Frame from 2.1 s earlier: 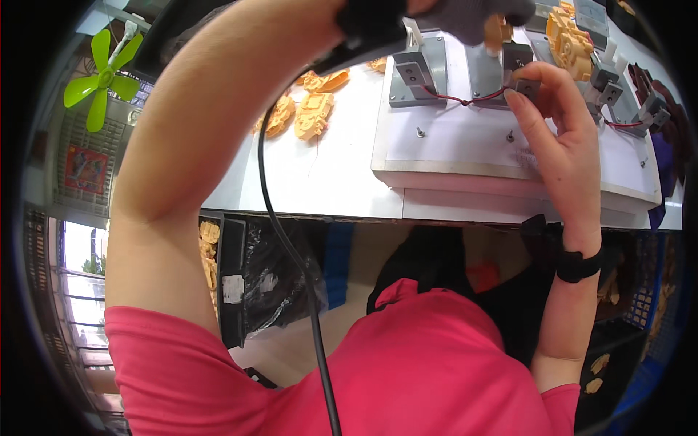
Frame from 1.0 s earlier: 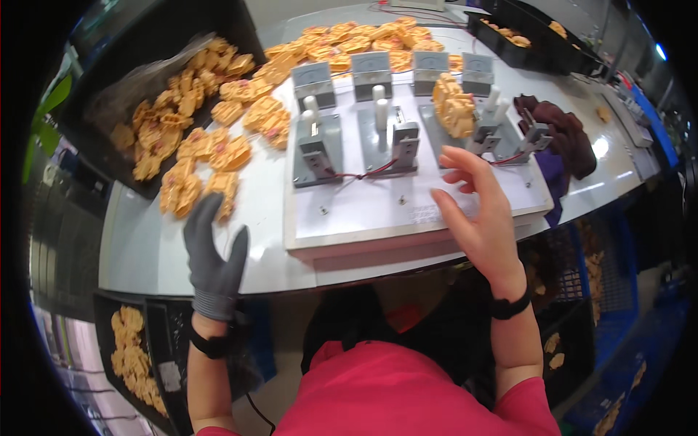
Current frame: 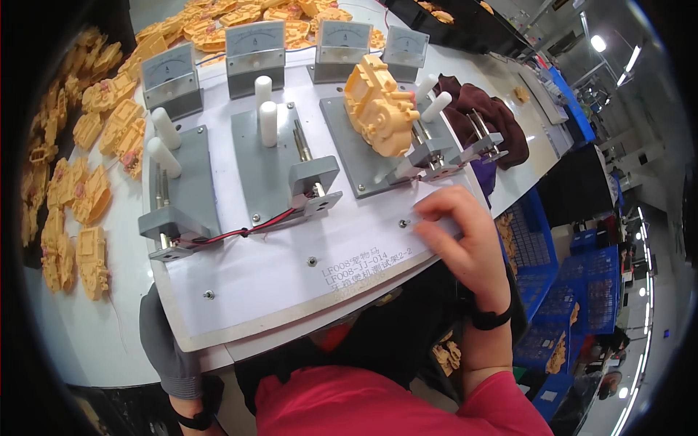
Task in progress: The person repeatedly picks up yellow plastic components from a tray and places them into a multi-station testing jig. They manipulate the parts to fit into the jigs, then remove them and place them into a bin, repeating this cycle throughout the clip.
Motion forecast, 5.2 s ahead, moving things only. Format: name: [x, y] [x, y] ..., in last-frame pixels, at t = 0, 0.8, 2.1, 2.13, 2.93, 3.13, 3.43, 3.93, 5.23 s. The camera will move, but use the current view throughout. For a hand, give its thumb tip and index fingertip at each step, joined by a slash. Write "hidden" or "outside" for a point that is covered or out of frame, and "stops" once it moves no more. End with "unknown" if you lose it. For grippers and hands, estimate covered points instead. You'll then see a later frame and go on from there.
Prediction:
left hand: [179, 319]/[154, 284] [180, 318]/[154, 282] [186, 325]/[153, 280] [186, 325]/[152, 280] [186, 322]/[156, 280] [187, 320]/[157, 283] [189, 317]/[158, 276] [196, 293]/[183, 270] [193, 293]/[180, 268]
right hand: [421, 219]/[427, 202] [405, 222]/[410, 215] [404, 225]/[404, 212] [404, 225]/[404, 212] [402, 226]/[402, 213] [404, 228]/[403, 216] [403, 220]/[404, 208] [440, 202]/[435, 196] [435, 202]/[431, 196]

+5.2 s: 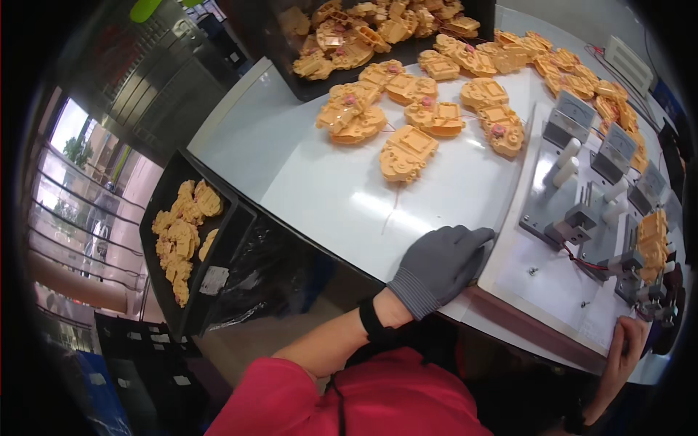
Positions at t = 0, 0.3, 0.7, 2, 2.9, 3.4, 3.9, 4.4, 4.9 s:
left hand: [481, 253]/[489, 230] [463, 260]/[467, 227] [468, 266]/[455, 223] [463, 265]/[449, 220] [466, 267]/[453, 223] [465, 259]/[456, 217] stops
right hand: [620, 332]/[622, 326] [613, 329]/[618, 322] [609, 328]/[616, 320] [607, 327]/[614, 323] [611, 324]/[615, 324] [613, 321]/[616, 319] [613, 321]/[616, 319] [616, 321]/[621, 317] [633, 320]/[650, 306]

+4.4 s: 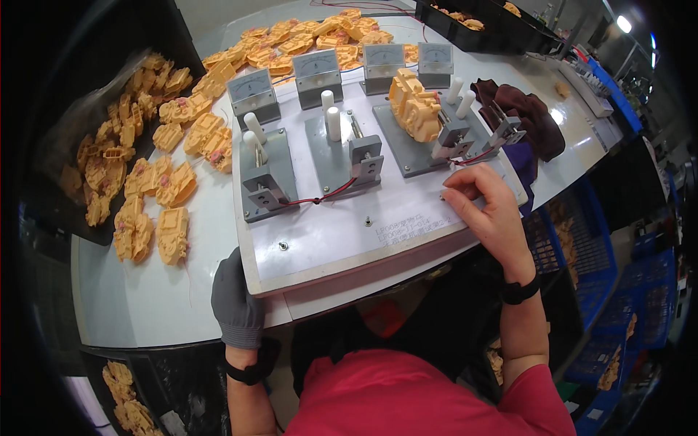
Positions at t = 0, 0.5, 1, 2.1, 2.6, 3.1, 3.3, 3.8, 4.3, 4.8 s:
yellow plastic gearbox housing: [416, 105] [416, 105] [416, 105] [415, 118] [411, 118] [421, 22] [405, 126] [492, 292] [577, 238] hidden
gray sliding jig contact block: [459, 149] [459, 149] [461, 146] [462, 158] [459, 155] [445, 150] [435, 139] [468, 141] stops
left hand: [263, 278]/[241, 248] [262, 275]/[241, 248] [246, 270]/[236, 248] [434, 120]/[413, 86] [434, 120]/[415, 99] [462, 33]/[437, 17] [404, 181]/[398, 92] [461, 343]/[497, 296] [234, 298]/[215, 256] [199, 258]/[188, 235]
right hand: [450, 193]/[453, 184] [468, 175]/[478, 147] [438, 150]/[450, 115] [441, 160]/[457, 150] [442, 158]/[457, 148] [450, 157]/[460, 148] [455, 162]/[471, 140] [512, 287]/[511, 262] [578, 240]/[576, 237] [534, 259]/[527, 260]

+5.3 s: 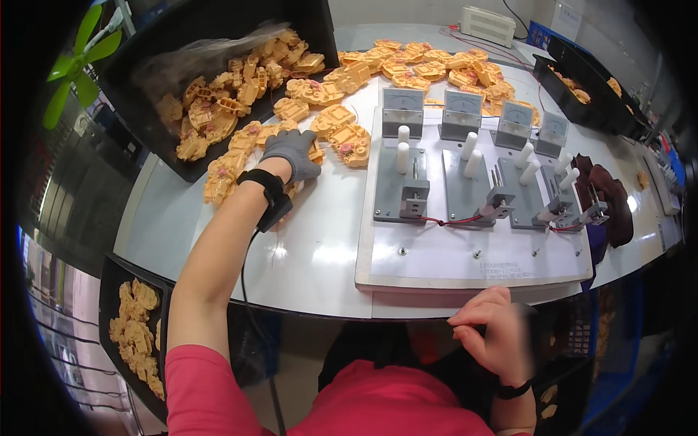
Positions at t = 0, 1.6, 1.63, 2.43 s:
yellow plastic gearbox housing: [304, 153] [303, 278] [299, 277] [277, 236]
left hand: [312, 175]/[309, 139] [349, 303]/[318, 246] [342, 301]/[317, 244] [251, 224]/[293, 210]
right hand: [452, 331]/[452, 323] [363, 324]/[367, 288] [377, 312]/[383, 277] [417, 224]/[438, 181]

